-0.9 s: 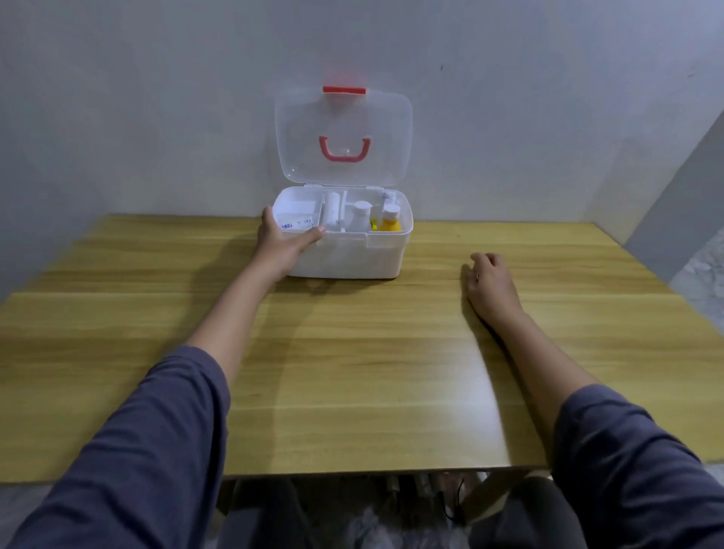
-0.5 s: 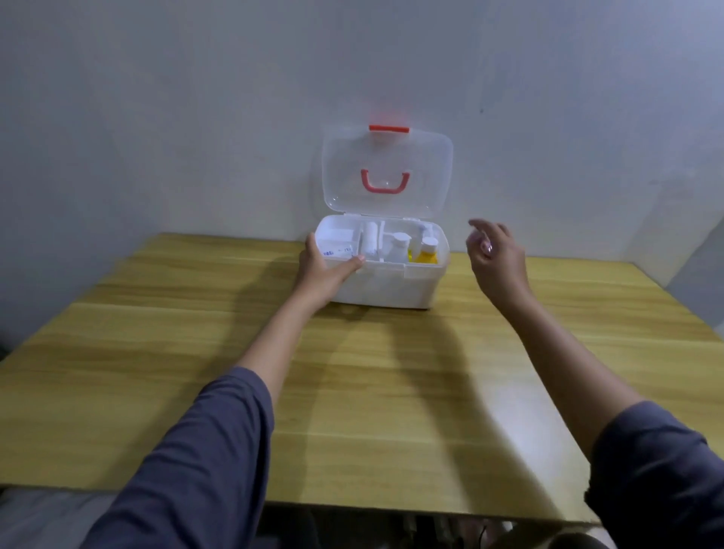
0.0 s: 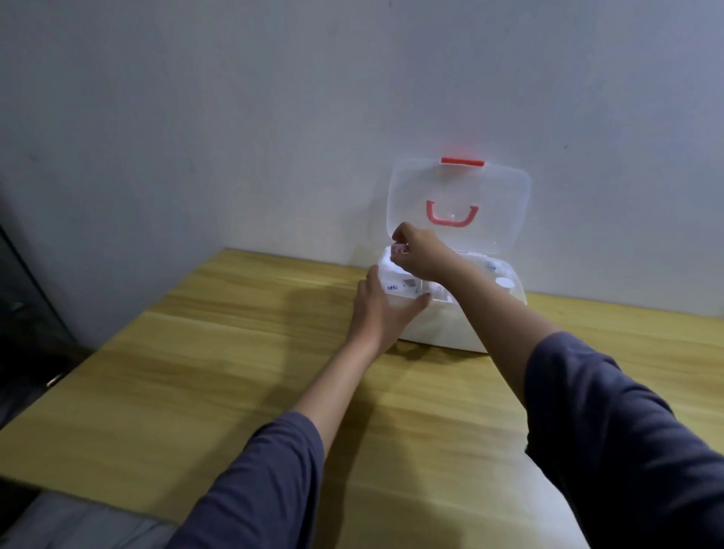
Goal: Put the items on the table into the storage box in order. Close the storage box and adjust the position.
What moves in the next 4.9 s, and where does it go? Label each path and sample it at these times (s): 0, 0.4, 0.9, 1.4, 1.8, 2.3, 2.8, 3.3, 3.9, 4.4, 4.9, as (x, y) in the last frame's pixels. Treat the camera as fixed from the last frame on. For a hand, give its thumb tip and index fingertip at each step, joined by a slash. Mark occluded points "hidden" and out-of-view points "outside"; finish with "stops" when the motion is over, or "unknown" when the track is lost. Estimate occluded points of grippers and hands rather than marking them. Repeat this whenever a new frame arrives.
red and white tape roll: (399, 249) (398, 256) (405, 265) (401, 262) stops
red and white tape roll: hidden hidden hidden (422, 246) (410, 260) (411, 266) stops
left hand: (436, 294)/(387, 256) (432, 296)/(380, 264) (430, 297)/(385, 269) (429, 297)/(384, 268) (430, 296)/(385, 268) (431, 294)/(383, 264) (434, 296)/(387, 265) (438, 298)/(391, 267) (447, 303)/(391, 274) (417, 286)/(387, 271) (414, 288)/(378, 268)
right hand: (398, 247)/(397, 239) (391, 260)/(393, 244) (409, 229)/(416, 238) (402, 267)/(403, 250) (398, 271)/(396, 254) (407, 265)/(406, 260) (520, 155)/(525, 159) (531, 182)/(522, 187) (520, 281)/(517, 265) (486, 284)/(514, 259) (475, 314)/(515, 265)

